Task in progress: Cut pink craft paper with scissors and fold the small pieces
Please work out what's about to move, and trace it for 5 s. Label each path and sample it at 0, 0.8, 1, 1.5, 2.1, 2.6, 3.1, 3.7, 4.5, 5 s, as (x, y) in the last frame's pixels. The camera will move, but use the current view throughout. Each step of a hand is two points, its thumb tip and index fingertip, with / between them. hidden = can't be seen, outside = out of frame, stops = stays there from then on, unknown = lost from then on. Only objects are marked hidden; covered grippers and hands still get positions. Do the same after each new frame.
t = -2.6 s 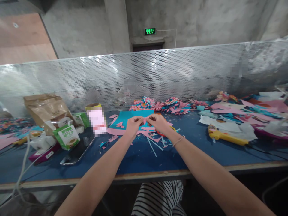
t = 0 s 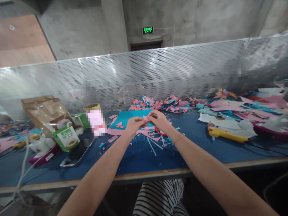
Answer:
left hand: (147, 121)/(146, 122) (148, 121)/(146, 123) (148, 121)/(148, 123) (147, 124)/(148, 126) (146, 120)/(146, 120) (144, 117)/(143, 117) stops

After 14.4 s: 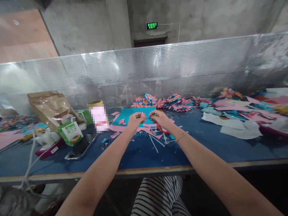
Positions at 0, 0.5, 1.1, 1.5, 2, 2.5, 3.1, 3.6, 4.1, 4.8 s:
small folded pink paper piece: (143, 116) (147, 119) (147, 118) (146, 117) (147, 118) (147, 116) (147, 117) (147, 117) (151, 114) (149, 117)
left hand: (147, 117)/(146, 116) (150, 122)/(145, 114) (149, 119)/(145, 114) (148, 119)/(144, 114) (150, 119)/(145, 114) (149, 117)/(144, 114) (149, 117)/(145, 114) (149, 118)/(144, 115) (146, 115)/(145, 116) (147, 115)/(147, 115)

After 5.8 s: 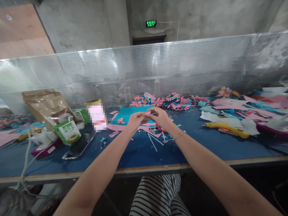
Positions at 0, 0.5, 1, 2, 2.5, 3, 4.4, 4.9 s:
red-handled scissors: (160, 128) (160, 128) (160, 128) (160, 128) (160, 128) (160, 128) (160, 124) (171, 123)
blue paper sheet: (129, 113) (129, 113) (129, 113) (129, 113) (129, 113) (129, 113) (129, 113) (138, 114)
right hand: (148, 115)/(147, 112) (149, 115)/(149, 113) (148, 116)/(149, 114) (148, 114)/(148, 113) (148, 114)/(148, 112) (147, 115)/(148, 112) (160, 126)/(157, 122) (167, 115)/(168, 111)

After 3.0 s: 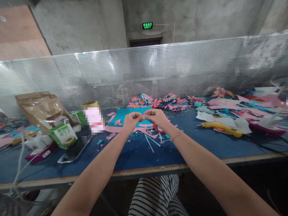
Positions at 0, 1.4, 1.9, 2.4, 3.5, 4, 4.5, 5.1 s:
red-handled scissors: (157, 128) (157, 125) (168, 124) (168, 124) (168, 124) (168, 124) (168, 124) hidden
blue paper sheet: (125, 115) (125, 115) (134, 116) hidden (129, 108) (131, 109) (134, 112) (130, 114)
cut pink paper sheet: hidden (156, 123) (156, 123) (156, 123) (146, 124) (160, 112) (176, 98) (180, 122)
large pink paper sheet: (114, 130) (114, 130) (114, 130) (114, 130) (114, 130) (114, 130) (114, 130) (139, 120)
yellow-handled scissors: hidden hidden (178, 118) hidden (177, 125) (177, 125) (177, 125) hidden
right hand: (144, 116)/(144, 114) (158, 127)/(154, 123) (164, 115)/(165, 112) (166, 118)/(165, 116) (153, 126)/(152, 124) unknown

